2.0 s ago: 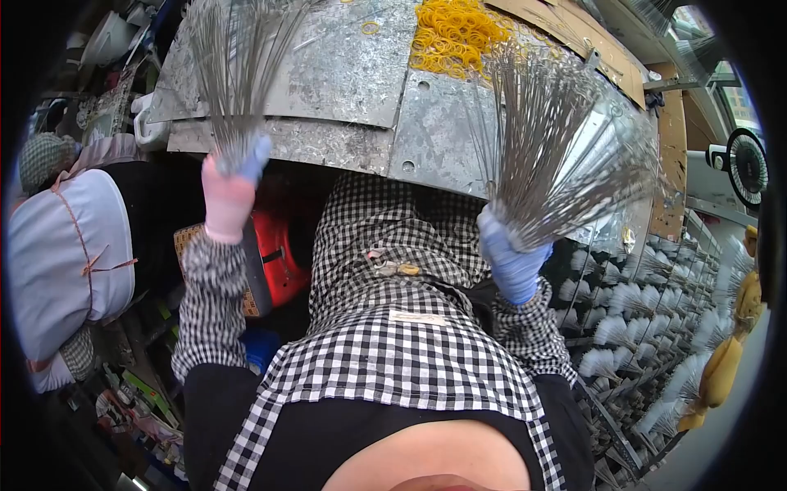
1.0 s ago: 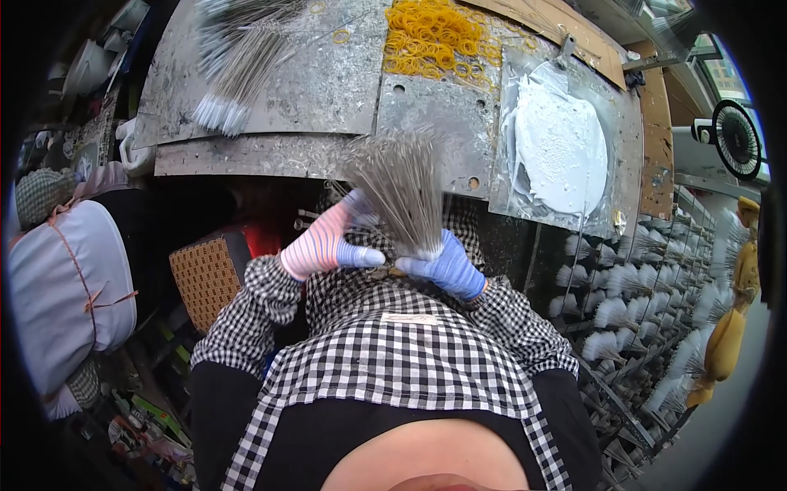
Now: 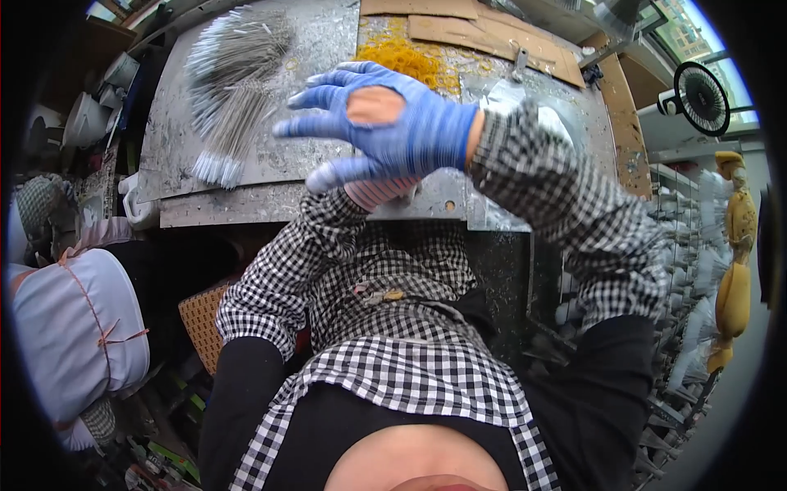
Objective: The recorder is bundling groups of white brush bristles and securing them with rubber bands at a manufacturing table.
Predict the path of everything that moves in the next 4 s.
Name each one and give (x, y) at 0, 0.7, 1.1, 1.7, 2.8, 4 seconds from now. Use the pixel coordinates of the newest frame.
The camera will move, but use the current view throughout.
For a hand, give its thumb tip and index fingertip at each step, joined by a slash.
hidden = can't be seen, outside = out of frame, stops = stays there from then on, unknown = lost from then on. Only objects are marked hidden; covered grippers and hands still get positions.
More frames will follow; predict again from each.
large bundle of white-tipped bristles: hidden hidden (379, 122) (407, 220) (394, 215) (386, 237)
left hand: (350, 137)/(356, 122) (394, 150)/(408, 132) (419, 140)/(404, 113) (395, 203)/(405, 173) (390, 261)/(383, 252) (389, 257)/(417, 255)
right hand: (312, 180)/(283, 98) (298, 218)/(272, 145) (392, 199)/(409, 30) (395, 194)/(399, 157) (397, 265)/(400, 248) (384, 301)/(386, 251)

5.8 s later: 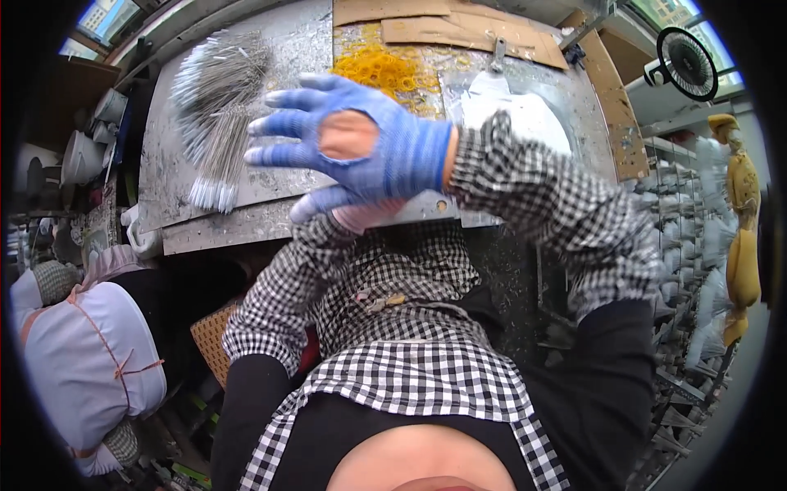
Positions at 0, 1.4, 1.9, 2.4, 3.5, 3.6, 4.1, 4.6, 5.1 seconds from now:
large bundle of white-tipped bristles: hidden (230, 215) (222, 226) (371, 172) (385, 223) (394, 202) (408, 171) (406, 161) (403, 150)
left hand: (315, 205)/(318, 194) (190, 208)/(197, 211) (174, 225)/(183, 229) (400, 177)/(392, 169) (430, 227)/(430, 194) (429, 191)/(424, 162) (439, 166)/(426, 144) (455, 184)/(496, 143) (422, 168)/(433, 146)
right hand: (293, 192)/(275, 122) (278, 378)/(276, 331) (484, 398)/(464, 341) (364, 214)/(365, 157) (398, 249)/(388, 164) (386, 213)/(398, 137) (369, 185)/(382, 146) (379, 185)/(381, 152) (377, 183)/(384, 144)

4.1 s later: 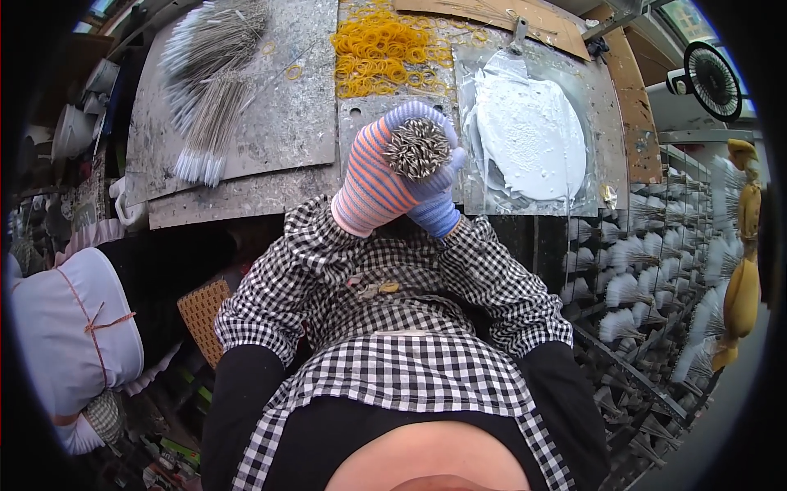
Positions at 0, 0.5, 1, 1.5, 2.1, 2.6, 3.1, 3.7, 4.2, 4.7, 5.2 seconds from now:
large bundle of white-tipped bristles: (416, 149) (414, 137) (412, 125) (411, 113) (418, 116) (424, 119) hidden hidden (542, 143) hidden hidden
left hand: (451, 147)/(439, 122) (468, 170)/(520, 131) (431, 147)/(446, 124) (453, 147)/(449, 107) (441, 142)/(445, 109) (458, 143)/(448, 120) (449, 148)/(478, 114) (478, 152)/(490, 135) (591, 155)/(577, 140) (582, 147)/(567, 136) (578, 146)/(560, 132)
right hand: (370, 160)/(388, 118) (381, 161)/(387, 125) (379, 157)/(390, 116) (385, 159)/(381, 119) (289, 171)/(229, 113) (449, 151)/(438, 87) (409, 149)/(394, 114) (395, 159)/(394, 130) (513, 145)/(521, 130) (501, 147)/(504, 133) (505, 147)/(501, 128)

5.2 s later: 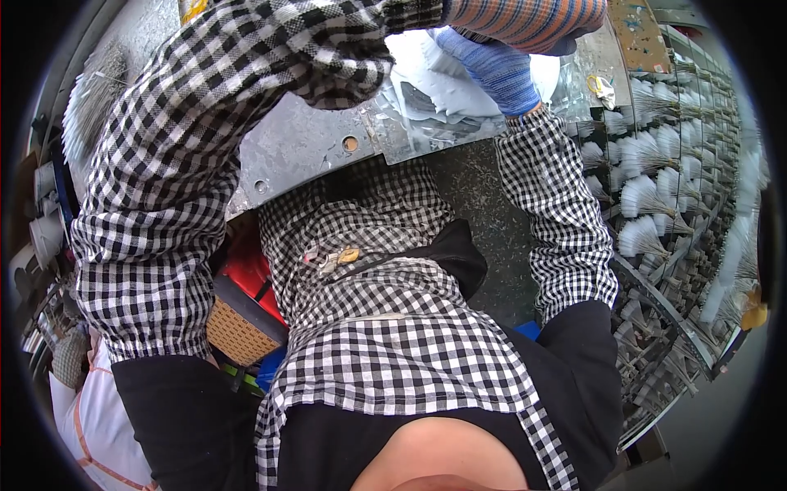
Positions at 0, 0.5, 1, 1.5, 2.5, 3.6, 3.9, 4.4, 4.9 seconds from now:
large bundle of white-tipped bristles: hidden hidden hidden hidden (224, 123) (186, 135) (246, 178) (259, 195) (230, 212)
yellow rubber band: hidden hidden hidden hidden hidden (191, 98) (248, 100) hidden hidden
left hand: (546, 31)/(515, 15) (565, 36)/(537, 22) (561, 38)/(534, 24) (558, 31)/(522, 19) (260, 129)/(258, 122) (234, 115)/(233, 98) (293, 178)/(290, 158) (311, 197)/(308, 167) (283, 185)/(264, 128)
right hand: (454, 52)/(439, 30) (471, 57)/(462, 40) (453, 65)/(446, 39) (444, 60)/(445, 26) (280, 33)/(278, 25) (246, 118)/(203, 74) (250, 149)/(236, 53) (261, 162)/(237, 115) (183, 228)/(132, 219)

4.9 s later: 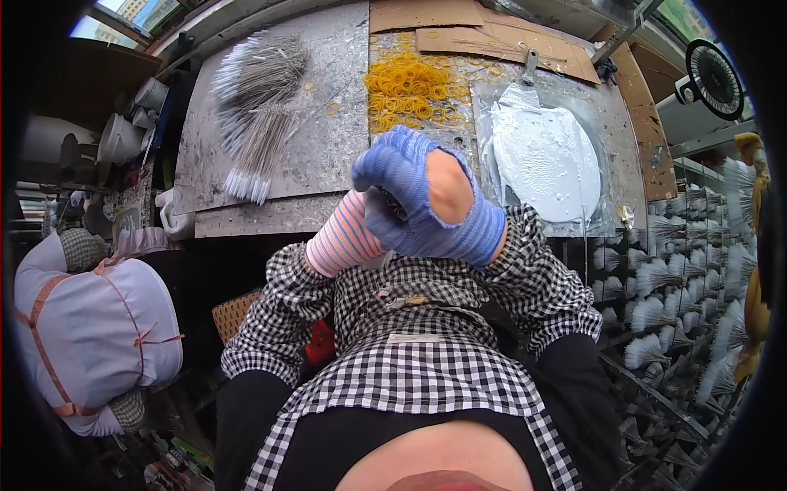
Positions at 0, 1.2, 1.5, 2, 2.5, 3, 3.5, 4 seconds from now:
large bundle of white-tipped bristles: (384, 215) (276, 236) (285, 262) (298, 264) (296, 265) (282, 264) (306, 180) (360, 155)
yellow rubber band: hidden hidden hidden hidden hidden (244, 272) (276, 153) (343, 112)
left hand: (406, 221)/(410, 179) (254, 252)/(265, 235) (268, 265)/(276, 256) (281, 272)/(292, 256) (274, 275)/(286, 259) (255, 262)/(281, 240) (326, 172)/(328, 167) (380, 150)/(379, 145)
right hand: (374, 201)/(356, 173) (408, 192)/(408, 182) (398, 203)/(393, 196) (392, 206)/(385, 197) (389, 208)/(383, 201) (388, 207)/(384, 199) (378, 195)/(376, 185) (400, 197)/(401, 184)

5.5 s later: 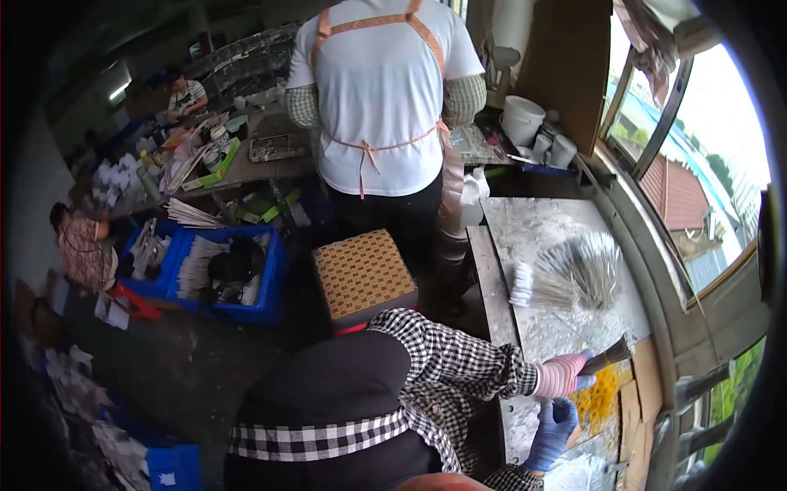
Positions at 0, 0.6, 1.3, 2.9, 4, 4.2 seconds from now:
large bundle of white-tipped bristles: (593, 363) (603, 427) outside (520, 343) (532, 372) (535, 391)
yellow rubber band: hidden hidden outside hidden (562, 349) (567, 371)
left hand: (591, 383)/(593, 363) (579, 445)/(595, 436) (561, 483)/outside (519, 316)/(534, 328) (543, 376)/(543, 372) (537, 398)/(544, 392)
right hand: (548, 400)/(554, 402) (556, 441)/(563, 439) (545, 479)/(550, 483) (520, 411)/(522, 410) (536, 390)/(542, 392) (530, 404)/(539, 402)

